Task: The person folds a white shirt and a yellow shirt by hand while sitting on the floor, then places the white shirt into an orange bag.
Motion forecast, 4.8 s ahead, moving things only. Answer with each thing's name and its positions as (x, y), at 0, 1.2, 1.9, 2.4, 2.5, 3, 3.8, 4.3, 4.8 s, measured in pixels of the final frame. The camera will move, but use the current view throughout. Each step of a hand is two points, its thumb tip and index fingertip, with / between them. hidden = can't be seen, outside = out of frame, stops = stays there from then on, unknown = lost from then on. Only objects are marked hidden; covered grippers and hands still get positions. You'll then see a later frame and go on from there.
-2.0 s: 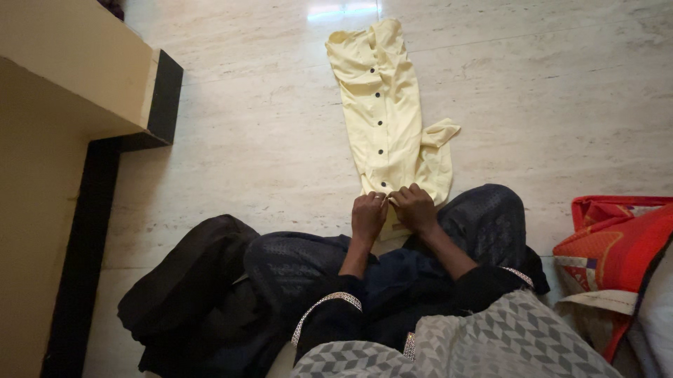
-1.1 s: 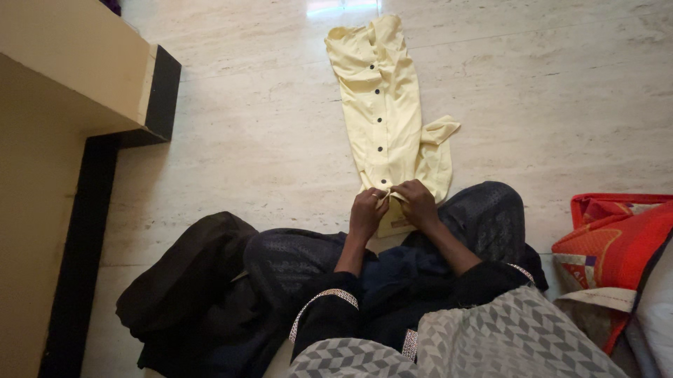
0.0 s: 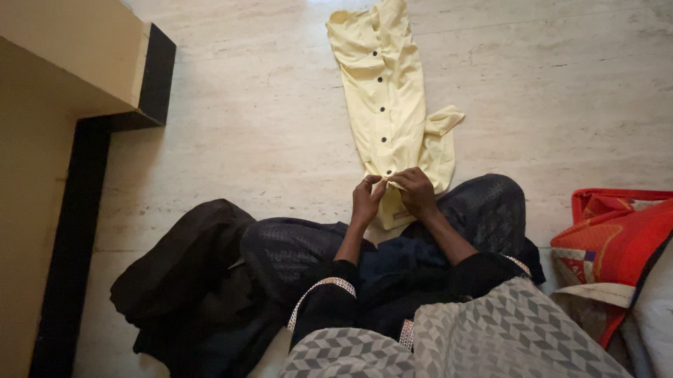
yellow button-up shirt: (388, 112) (392, 125) (395, 126) (394, 126) stops
left hand: (384, 181)/(380, 180) (387, 188)/(384, 179) (388, 189)/(391, 186) (385, 189)/(388, 185) (384, 189)/(387, 183) (384, 186)/(387, 184) (383, 188)/(387, 184) (350, 178)/(349, 172) (385, 192)/(380, 184)
right hand: (398, 184)/(391, 177) (390, 198)/(396, 185) (397, 190)/(397, 184) (397, 190)/(394, 185) (396, 191)/(394, 186) (394, 191)/(395, 186) (391, 193)/(394, 185) (404, 184)/(408, 178) (384, 200)/(389, 187)

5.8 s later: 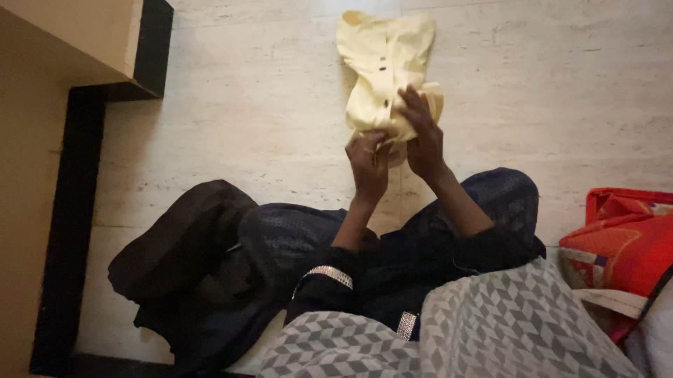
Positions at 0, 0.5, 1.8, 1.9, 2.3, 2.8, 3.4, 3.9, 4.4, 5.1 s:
yellow button-up shirt: (387, 82) (380, 98) (381, 99) (381, 100) (382, 99) (382, 97) (383, 102) stops
left hand: (385, 147)/(383, 141) (382, 172)/(382, 168) (390, 170)/(388, 170) (390, 170)/(389, 169) (392, 170)/(390, 166) (356, 161)/(355, 154) (380, 161)/(374, 154) (369, 163)/(363, 160) stops
right hand: (402, 128)/(398, 104) (400, 177)/(397, 161) (399, 176)/(399, 171) (397, 178)/(398, 171) (394, 177)/(400, 172) (413, 164)/(413, 161) (393, 194)/(393, 187) (401, 186)/(400, 180) (411, 174)/(412, 171) (394, 185)/(394, 179)

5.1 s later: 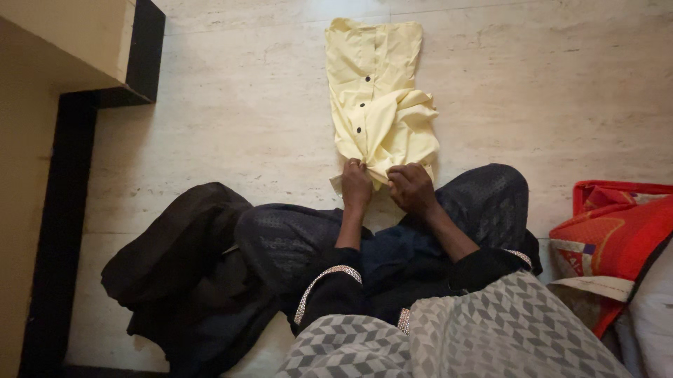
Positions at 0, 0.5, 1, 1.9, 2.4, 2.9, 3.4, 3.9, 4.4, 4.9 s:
yellow button-up shirt: (380, 107) (376, 107) (380, 110) (378, 108) (376, 114) (374, 118) (375, 122) (381, 108) stops
left hand: (361, 164)/(360, 164) (367, 162)/(364, 157) (385, 171)/(381, 166) (385, 169)/(381, 166) (343, 157)/(345, 156) (382, 162)/(375, 144) (366, 160)/(359, 159) (399, 157)/(401, 152) (376, 171)/(374, 169) (386, 175)/(382, 172)
right hand: (392, 182)/(391, 176) (396, 173)/(393, 158) (395, 175)/(393, 166) (392, 170)/(392, 159) (405, 159)/(404, 150) (399, 176)/(391, 168) (388, 185)/(390, 175) (384, 151)/(383, 140) (389, 184)/(392, 167) (394, 180)/(393, 172)

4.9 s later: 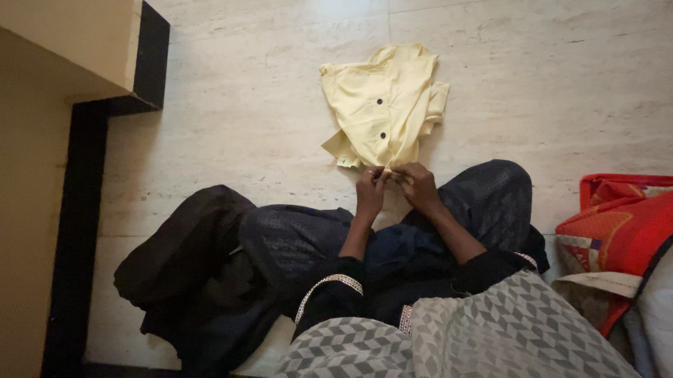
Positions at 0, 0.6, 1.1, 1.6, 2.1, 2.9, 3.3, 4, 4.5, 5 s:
yellow button-up shirt: (384, 108) (383, 111) (383, 111) (386, 112) (388, 113) (387, 115) (388, 117) (390, 120) (390, 127) (380, 123)
left hand: (388, 172)/(385, 169) (388, 173)/(386, 169) (387, 174)/(385, 170) (391, 175)/(390, 171) (394, 177)/(391, 176) (388, 179)/(388, 180) (392, 184)/(392, 186) (358, 167)/(349, 159) (386, 170)/(375, 159) (391, 173)/(391, 170)
right hand: (396, 177)/(396, 169) (400, 174)/(397, 170) (401, 176)/(403, 173) (403, 177)/(408, 177) (403, 177)/(402, 174) (398, 180)/(398, 175) (399, 181)/(397, 176) (409, 172)/(407, 172) (391, 188)/(396, 179) (400, 164)/(405, 145)

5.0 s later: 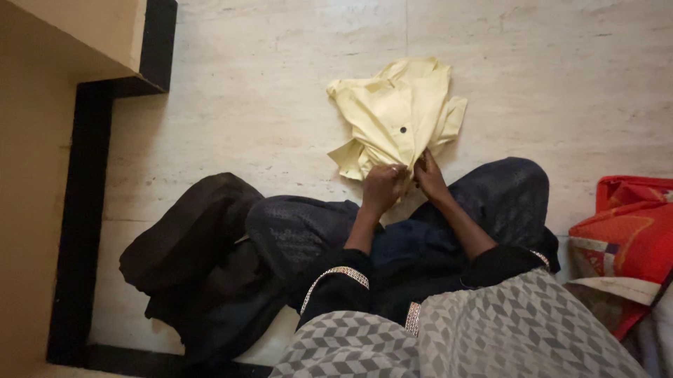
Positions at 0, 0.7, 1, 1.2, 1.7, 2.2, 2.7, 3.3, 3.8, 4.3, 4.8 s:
yellow button-up shirt: (396, 121) (408, 124) (410, 127) (410, 128) (410, 128) (410, 129) (410, 131) (406, 130) (408, 134) (407, 141) (407, 142)
left hand: (405, 174)/(405, 171) (395, 165)/(393, 154) (397, 168)/(396, 163) (399, 169)/(398, 164) (399, 168)/(399, 161) (399, 171)/(400, 165) (400, 167)/(399, 165) (350, 156)/(350, 153) (398, 164)/(394, 151) (402, 166)/(398, 164) (398, 167)/(395, 165)
right hand: (413, 164)/(420, 144) (406, 170)/(416, 149) (402, 172)/(409, 156) (405, 169)/(414, 156) (409, 167)/(411, 160) (408, 171)/(411, 163) (405, 171)/(409, 162) (429, 162)/(424, 160) (410, 192)/(409, 189) (404, 175)/(414, 161) (405, 177)/(411, 164)

